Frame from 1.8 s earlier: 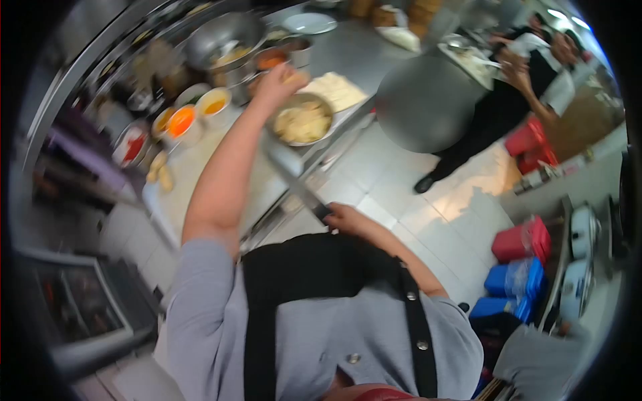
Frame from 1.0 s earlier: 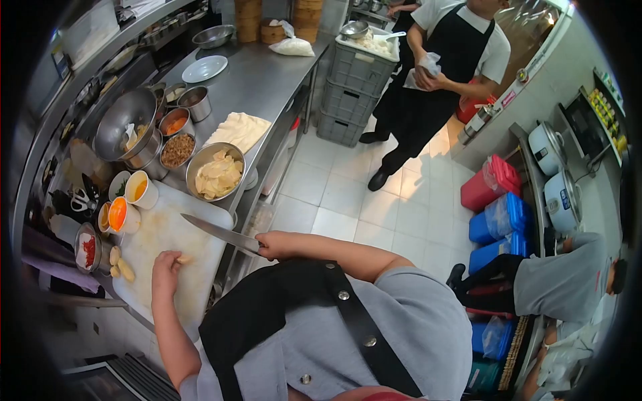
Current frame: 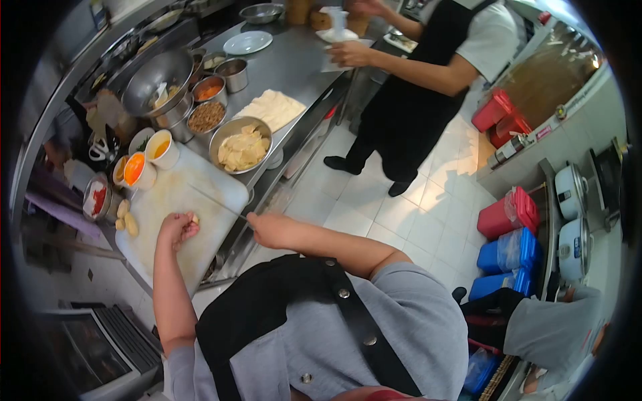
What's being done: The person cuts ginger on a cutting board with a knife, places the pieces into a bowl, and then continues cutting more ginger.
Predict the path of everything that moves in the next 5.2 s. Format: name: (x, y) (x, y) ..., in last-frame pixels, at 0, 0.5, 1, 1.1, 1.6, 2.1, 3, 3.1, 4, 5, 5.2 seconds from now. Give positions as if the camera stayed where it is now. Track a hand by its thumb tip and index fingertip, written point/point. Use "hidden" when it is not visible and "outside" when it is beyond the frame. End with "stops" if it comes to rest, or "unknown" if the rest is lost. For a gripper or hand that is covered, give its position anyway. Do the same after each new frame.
kitchen knife: (227, 209) (228, 212) (216, 217) (208, 216) (208, 220) (203, 218) (206, 220) (205, 219) (206, 219) (205, 219) (200, 215)
right hand: (257, 233)/(257, 224) (262, 236)/(260, 227) (257, 239)/(234, 216) (255, 240)/(230, 217) (257, 244)/(231, 222) (245, 242)/(220, 221) (253, 246)/(224, 223) (253, 246)/(224, 223) (254, 253)/(224, 224) (252, 250)/(222, 222) (242, 243)/(214, 217)

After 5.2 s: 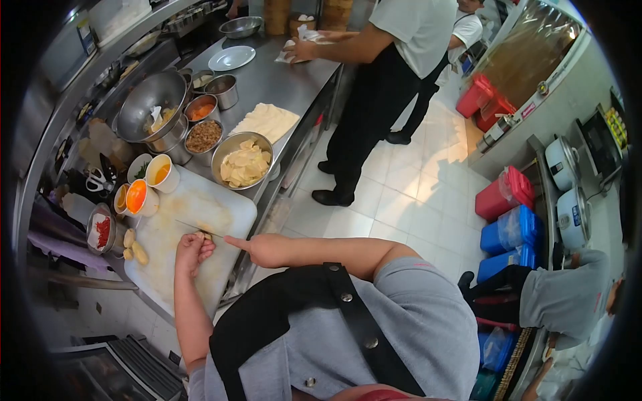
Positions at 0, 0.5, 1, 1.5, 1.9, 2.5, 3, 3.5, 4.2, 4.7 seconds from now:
kitchen knife: (213, 235) (214, 235) (223, 241) stops

